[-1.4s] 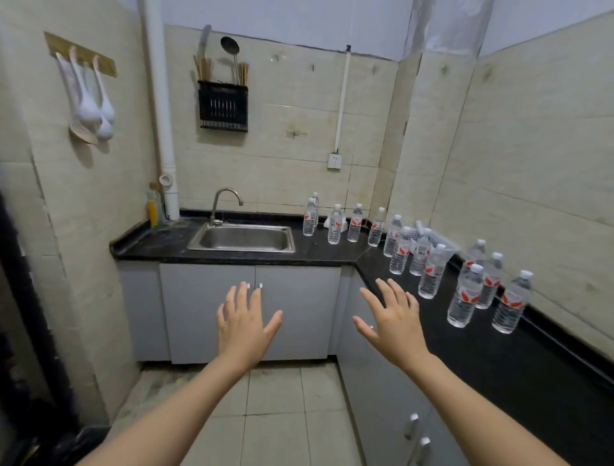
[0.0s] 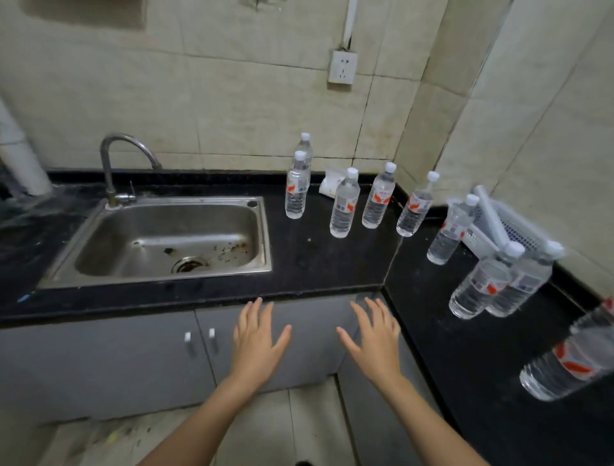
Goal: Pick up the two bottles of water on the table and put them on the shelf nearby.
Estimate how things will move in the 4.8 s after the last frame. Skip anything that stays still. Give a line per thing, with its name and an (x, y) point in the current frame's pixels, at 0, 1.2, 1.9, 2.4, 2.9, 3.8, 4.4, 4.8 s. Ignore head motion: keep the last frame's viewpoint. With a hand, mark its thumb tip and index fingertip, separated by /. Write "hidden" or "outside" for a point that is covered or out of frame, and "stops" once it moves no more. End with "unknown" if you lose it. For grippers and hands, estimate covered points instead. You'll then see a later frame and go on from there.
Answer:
clear water bottle with red label: (296, 187) (295, 177) (295, 183) (299, 192) (355, 227) outside hidden hidden
clear water bottle with red label: (344, 205) (344, 200) (339, 195) (355, 210) (413, 262) outside hidden hidden
left hand: (287, 320)/(269, 295) (301, 190)/(282, 172) (306, 188)/(292, 179) (311, 192)/(298, 186) (362, 238)/(355, 219) outside unknown
right hand: (339, 316)/(350, 316) (333, 194)/(355, 184) (329, 188)/(346, 179) (343, 203)/(366, 194) (397, 244)/(438, 246) unknown

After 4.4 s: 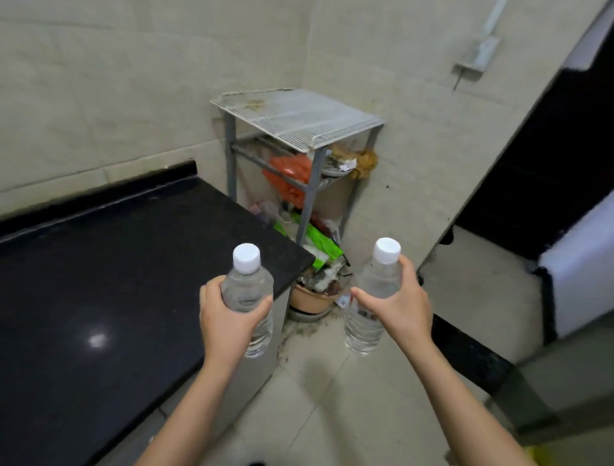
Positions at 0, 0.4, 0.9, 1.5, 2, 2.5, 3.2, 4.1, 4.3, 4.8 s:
clear water bottle with red label: (249, 301) (305, 244) (382, 160) (372, 68) (341, 54) (325, 53) (314, 54) stops
clear water bottle with red label: (372, 296) (393, 256) (420, 176) (410, 85) (369, 65) (338, 57) (321, 59) (318, 55) (320, 54) (327, 52)
left hand: (270, 297)/(239, 279) (317, 248)/(296, 232) (388, 170)/(367, 158) (375, 74)/(359, 63) (342, 49)/(327, 48) (327, 49)/(309, 47) (312, 47)/(296, 50) (312, 67)/(297, 53) (313, 67)/(299, 55) (299, 80)/(275, 62)
right hand: (350, 288)/(388, 252) (376, 253)/(408, 230) (404, 178)/(421, 160) (405, 87)/(419, 72) (363, 55)/(375, 42) (331, 43)/(340, 34) (315, 54)/(320, 42) (312, 58)/(316, 44) (316, 70)/(315, 60) (320, 82)/(319, 67)

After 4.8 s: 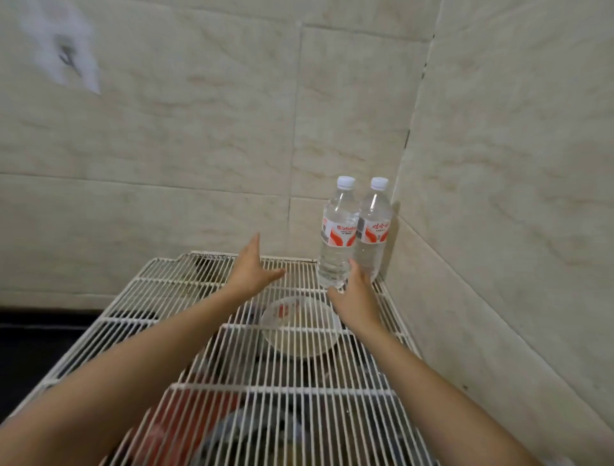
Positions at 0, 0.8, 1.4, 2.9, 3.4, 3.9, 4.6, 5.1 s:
right hand: (329, 284)/(348, 253) outside unknown

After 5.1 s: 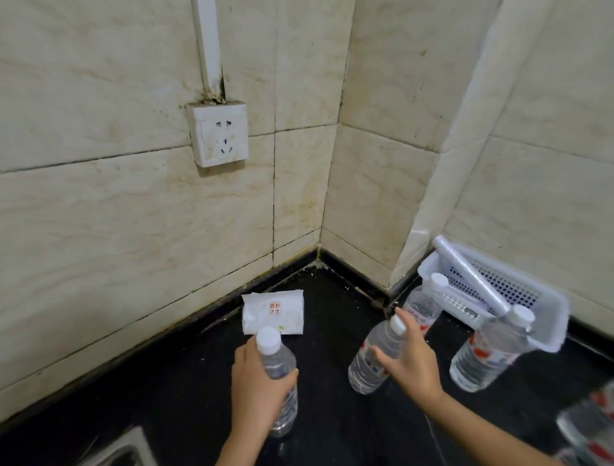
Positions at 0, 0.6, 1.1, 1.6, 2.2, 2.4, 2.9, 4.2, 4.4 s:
clear water bottle with red label: (277, 380) outside outside hidden hidden hidden hidden hidden hidden
clear water bottle with red label: (378, 356) outside hidden hidden hidden hidden hidden hidden hidden
left hand: (298, 366)/(271, 348) outside/(471, 412) unknown
right hand: (369, 352)/(391, 306) outside unknown

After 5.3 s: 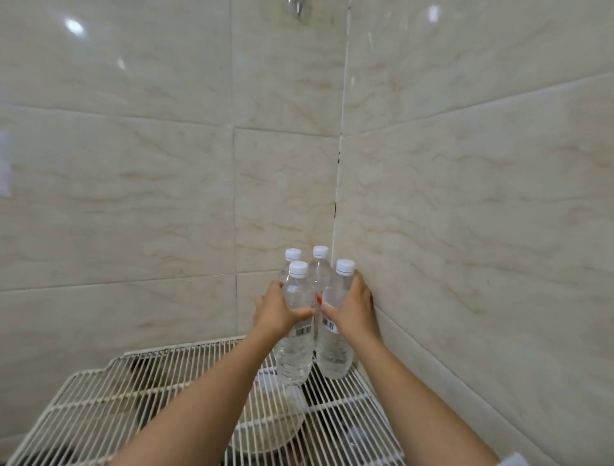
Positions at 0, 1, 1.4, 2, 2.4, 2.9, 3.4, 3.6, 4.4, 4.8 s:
clear water bottle with red label: (338, 319) (316, 336) stops
left hand: (318, 311)/(287, 286) outside/(81, 424) outside unknown
right hand: (315, 301)/(352, 273) (192, 450)/(200, 378) outside unknown

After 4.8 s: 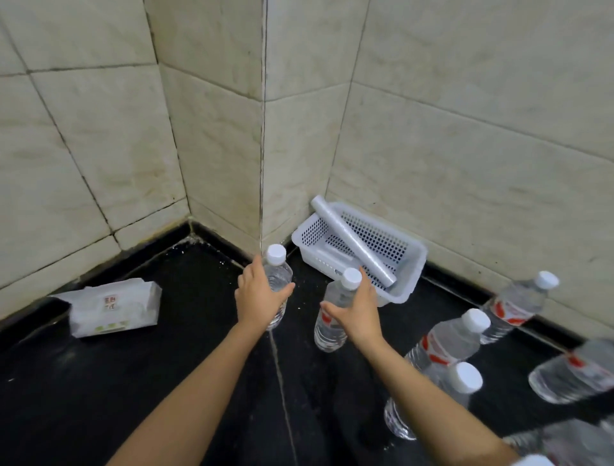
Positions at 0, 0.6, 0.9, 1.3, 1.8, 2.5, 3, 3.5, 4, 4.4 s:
clear water bottle with red label: (275, 286) (291, 311) (288, 364) outside outside hidden hidden hidden hidden hidden
clear water bottle with red label: (337, 310) (333, 320) (341, 372) outside hidden hidden hidden hidden hidden hidden
left hand: (293, 284)/(258, 252) (303, 324)/(287, 288) (308, 379)/(289, 335) outside/(383, 447) unknown
right hand: (319, 304)/(351, 270) (319, 323)/(338, 301) (327, 379)/(349, 346) outside unknown

